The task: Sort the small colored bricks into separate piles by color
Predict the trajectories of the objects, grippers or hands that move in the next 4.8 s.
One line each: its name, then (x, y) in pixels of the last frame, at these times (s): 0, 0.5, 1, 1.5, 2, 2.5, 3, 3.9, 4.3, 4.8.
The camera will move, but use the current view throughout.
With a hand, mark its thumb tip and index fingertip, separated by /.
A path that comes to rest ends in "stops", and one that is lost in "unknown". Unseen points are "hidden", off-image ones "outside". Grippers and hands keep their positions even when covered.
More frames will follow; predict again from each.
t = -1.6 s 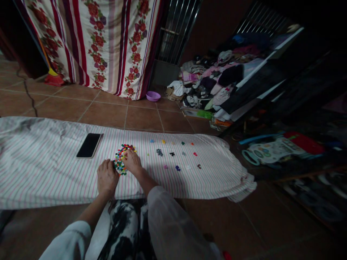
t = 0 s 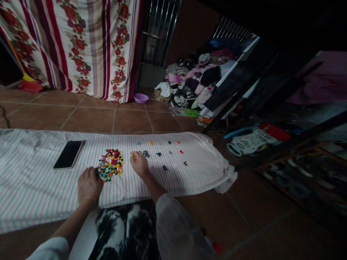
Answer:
small lime green brick: (132, 154) (166, 154) (136, 156) (135, 157) (137, 159) (137, 160) (138, 157) (140, 168) (141, 173) (141, 174)
small lime green brick: (135, 157) (135, 157) (135, 157) (135, 157) (135, 157) (136, 159) (137, 157) (139, 167) (141, 172) (141, 172)
right hand: (132, 156)/(130, 154) (167, 156)/(163, 154) (139, 160)/(134, 158) (136, 160)/(132, 158) (137, 160)/(135, 159) (137, 160)/(136, 160) (139, 158)/(137, 158) (150, 168)/(147, 167) (141, 175)/(139, 173) (142, 175)/(139, 173)

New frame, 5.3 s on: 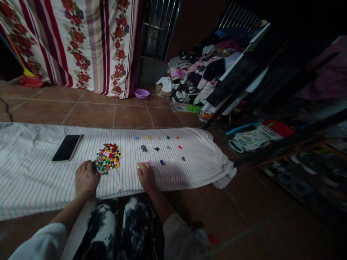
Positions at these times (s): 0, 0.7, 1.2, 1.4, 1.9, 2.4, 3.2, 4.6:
right hand: (139, 169)/(136, 165) (140, 169)/(137, 164) (139, 168)/(137, 164) (139, 168)/(137, 164) (139, 168)/(138, 164) (139, 169)/(136, 164) (141, 167)/(137, 163) (110, 160)/(106, 160)

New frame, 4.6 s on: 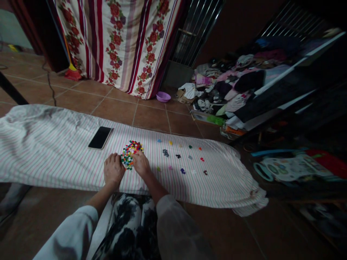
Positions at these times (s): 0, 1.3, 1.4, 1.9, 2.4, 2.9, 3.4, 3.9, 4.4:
small lime green brick: hidden (145, 154) (152, 156) (158, 167) stops
right hand: (134, 158)/(130, 156) (149, 157)/(144, 154) (155, 160)/(151, 156) (160, 170)/(156, 166) (157, 172)/(154, 168) (156, 172)/(153, 166) (159, 171)/(156, 167) (165, 171)/(161, 166) (166, 171)/(163, 166)

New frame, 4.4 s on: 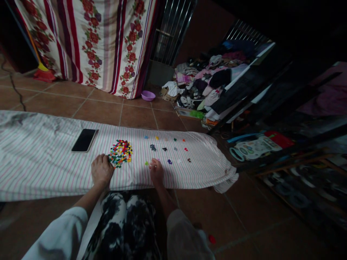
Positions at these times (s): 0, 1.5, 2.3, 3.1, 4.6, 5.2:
small lime green brick: hidden hidden hidden (119, 149) (145, 163) (144, 163)
right hand: (155, 163)/(151, 159) (122, 153)/(118, 153) (118, 150)/(119, 151) (120, 150)/(120, 150) (146, 163)/(142, 160) (145, 164)/(143, 160)

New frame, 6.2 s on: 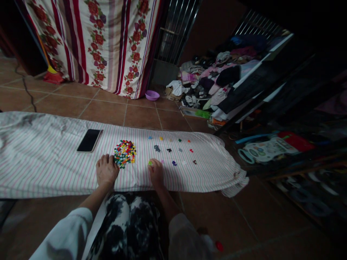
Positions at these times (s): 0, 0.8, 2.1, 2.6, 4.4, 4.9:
small orange brick: hidden hidden (130, 155) (138, 156) (192, 141) (191, 141)
right hand: (151, 165)/(149, 161) (134, 162)/(130, 161) (131, 156)/(131, 157) (139, 156)/(138, 156) (194, 144)/(193, 144) (194, 143)/(191, 143)

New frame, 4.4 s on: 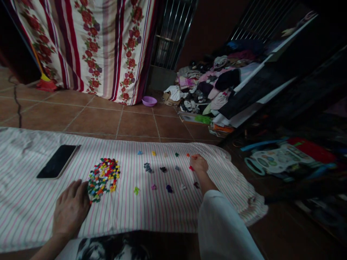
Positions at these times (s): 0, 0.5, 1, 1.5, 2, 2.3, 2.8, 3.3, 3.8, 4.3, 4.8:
small yellow-orange brick: hidden hidden hidden hidden hidden hidden hidden (107, 178) (142, 159) (155, 154) (154, 154)
right hand: (194, 158)/(192, 158) (193, 157)/(190, 156) (194, 158)/(192, 155) (166, 158)/(162, 155) (126, 175)/(122, 175) (111, 183)/(106, 182) (104, 186)/(101, 186) (108, 181)/(105, 180) (143, 160)/(139, 158) (156, 155)/(155, 153) (155, 155)/(155, 152)

